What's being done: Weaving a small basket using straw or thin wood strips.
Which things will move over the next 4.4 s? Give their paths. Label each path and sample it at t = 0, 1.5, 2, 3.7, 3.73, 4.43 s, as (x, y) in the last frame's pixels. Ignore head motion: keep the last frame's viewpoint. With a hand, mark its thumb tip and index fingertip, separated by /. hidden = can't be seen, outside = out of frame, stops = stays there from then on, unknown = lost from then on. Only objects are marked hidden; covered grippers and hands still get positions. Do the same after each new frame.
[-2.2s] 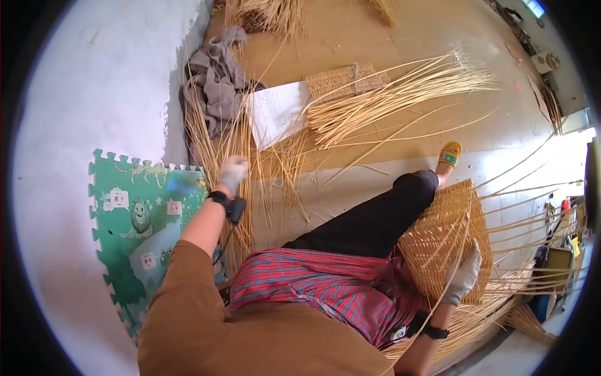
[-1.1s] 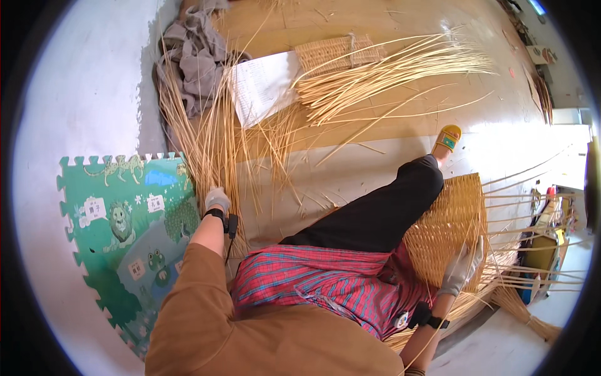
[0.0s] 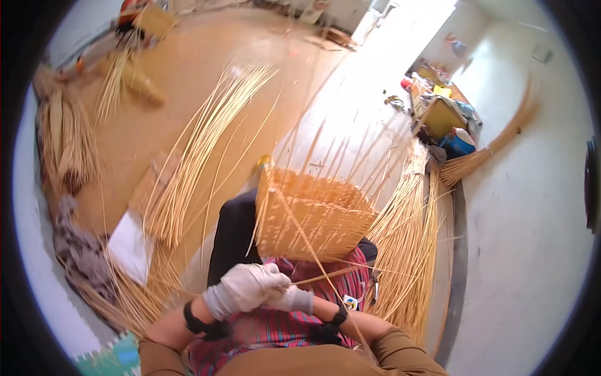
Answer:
woven straw basket: (312, 216) (334, 205) (335, 208) (317, 205) (313, 206) (319, 209)
thin straw strand: (324, 275) (365, 207) (378, 200) (364, 194) (361, 194) (306, 202)
thin straw strand: (347, 264) (377, 267) stops
left hand: (275, 296)/(289, 286) (322, 216)/(338, 194) (364, 214)/(362, 201) (364, 215)/(364, 201) (364, 215)/(363, 201) (259, 206)/(250, 196)
right hand: (259, 299)/(250, 281) (373, 205)/(378, 199) (393, 199)/(392, 194) (362, 195)/(362, 174) (361, 195)/(360, 174) (309, 236)/(307, 226)

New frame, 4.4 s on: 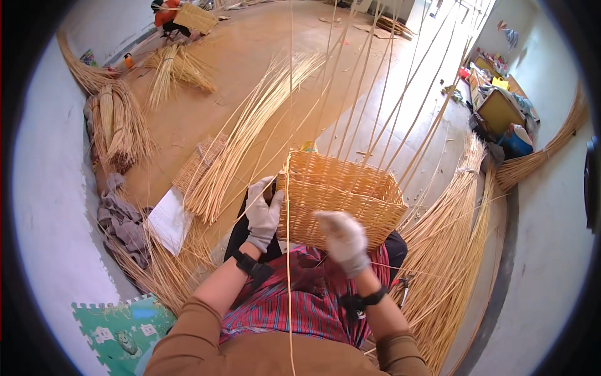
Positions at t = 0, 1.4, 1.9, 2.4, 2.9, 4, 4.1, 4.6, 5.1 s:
woven straw basket: (338, 199) (325, 202) (326, 200) (323, 201) (335, 193) (342, 199) (335, 198) stops
thin straw strand: (329, 191) (293, 198) (288, 197) (284, 197) (290, 191) (282, 179) (270, 177) (270, 177) hidden
thin straw strand: (394, 268) hidden hidden hidden hidden hidden hidden hidden (374, 253)
left hand: (279, 192)/(270, 181) (301, 188)/(293, 175) (300, 189)/(291, 178) (297, 189)/(288, 178) (296, 187)/(287, 176) (284, 182)/(286, 177) (284, 181)/(286, 175) (275, 187)/(269, 176) (321, 262)/(332, 250)
right hand: (320, 226)/(318, 215) (301, 180)/(305, 175) (294, 185)/(299, 176) (291, 182)/(297, 173) (303, 205)/(307, 199) (307, 143)/(314, 120) (326, 169)/(339, 139) (354, 262)/(359, 255) (412, 253)/(416, 242)

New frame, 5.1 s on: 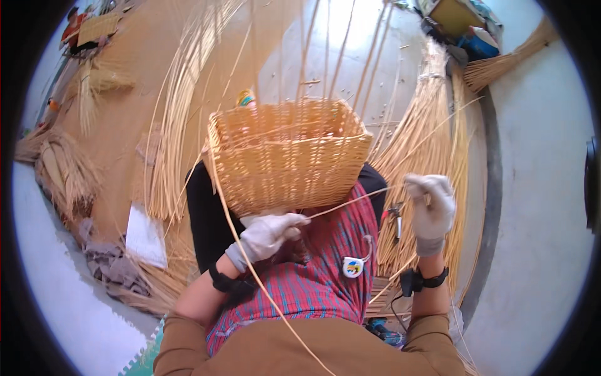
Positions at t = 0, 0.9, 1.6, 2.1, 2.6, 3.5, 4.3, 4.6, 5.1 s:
thin straw strand: (352, 201) (333, 147) (306, 133) (343, 143) (380, 127) hidden hidden hidden hidden
left hand: (295, 233)/(301, 216) (277, 179)/(280, 147) (270, 180)/(271, 144) (295, 177)/(298, 141) (310, 203)/(328, 177) (183, 285)/(186, 285) (221, 301)/(217, 300) (204, 304)/(200, 301) (158, 265)/(159, 258)
right hand: (397, 199)/(399, 186) (323, 146)/(316, 143) (295, 119)/(299, 102) (362, 150)/(359, 145) (409, 120)/(411, 114) (263, 254)/(258, 249) (247, 262)/(245, 260) stops

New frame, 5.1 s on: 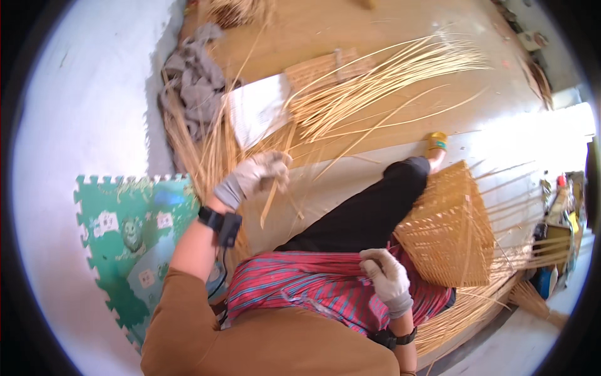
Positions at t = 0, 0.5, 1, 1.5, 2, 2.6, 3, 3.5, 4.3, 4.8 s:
woven straw basket: (447, 227) (447, 227) (447, 227) (447, 227) (447, 227) (447, 227) (447, 227) (446, 224) (453, 228) (465, 237)
thin straw strand: hidden hidden (234, 200) (217, 197) (219, 211) (417, 264) (464, 263) (478, 253) (481, 260) (480, 292)
left hand: (276, 162)/(281, 156) (232, 195)/(235, 189) (237, 230)/(239, 225) (228, 202)/(228, 194) (224, 220)/(222, 215) (394, 240)/(408, 240) (429, 239)/(431, 232) (436, 236)/(469, 229) (456, 249)/(484, 245) (481, 272)/(488, 266)
right hand: (369, 263)/(365, 256) (373, 266)/(371, 259) (365, 257)/(364, 251) (367, 257)/(364, 251) (370, 263)/(368, 255) (421, 294)/(425, 285) (476, 293)/(477, 291) (500, 262)/(509, 257) (511, 255)/(529, 252) (480, 280)/(483, 279)

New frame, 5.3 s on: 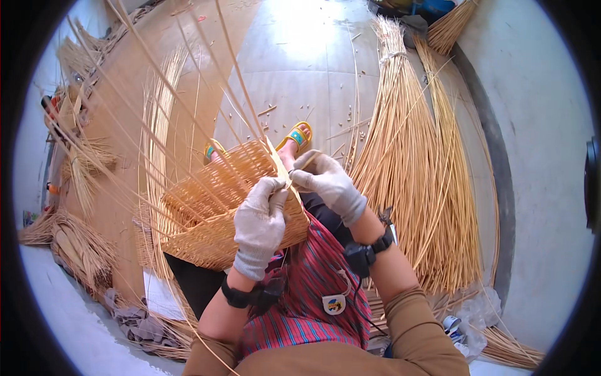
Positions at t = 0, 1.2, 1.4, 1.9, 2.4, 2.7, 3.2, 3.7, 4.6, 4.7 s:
woven straw basket: (233, 205) (222, 212) (226, 216) (233, 214) (229, 220) (230, 214) (236, 212) (228, 223) (238, 211) (240, 211)
thin straw strand: (300, 169) (243, 199) (227, 213) (218, 215) hidden hidden hidden hidden hidden hidden
left hand: (284, 194)/(282, 187) (294, 208)/(290, 176) (227, 248)/(223, 236) (183, 237)/(171, 230) (199, 219)/(194, 206) (204, 219)/(198, 208) (264, 219)/(259, 192) (212, 242)/(198, 231) (193, 222)/(185, 216) (193, 221)/(185, 216)
right hand: (296, 172)/(296, 166) (306, 168)/(291, 147) (317, 181)/(313, 159) (232, 222)/(225, 217) (210, 193)/(207, 179) (245, 192)/(235, 176) (257, 170)/(238, 151) (258, 227)/(250, 214) (187, 207)/(178, 196) (168, 202)/(154, 189)

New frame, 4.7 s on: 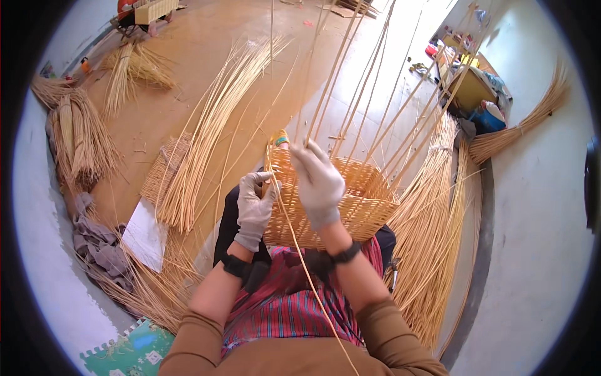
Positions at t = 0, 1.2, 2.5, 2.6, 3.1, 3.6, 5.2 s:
long straw weaving strand: (307, 273) (280, 272) (319, 207) (321, 209) (340, 188) (348, 190) (376, 167)
left hand: (278, 185)/(270, 177) (280, 197)/(269, 172) (263, 194)/(266, 186) (264, 194)/(265, 185) (265, 187)/(283, 178) (312, 207)/(328, 181) (332, 156)/(338, 155)
right hand: (301, 156)/(302, 139) (255, 229)/(255, 214) (323, 206)/(319, 200) (325, 208)/(322, 201) (351, 176)/(358, 167) (353, 177)/(364, 161) (375, 164)/(377, 165)

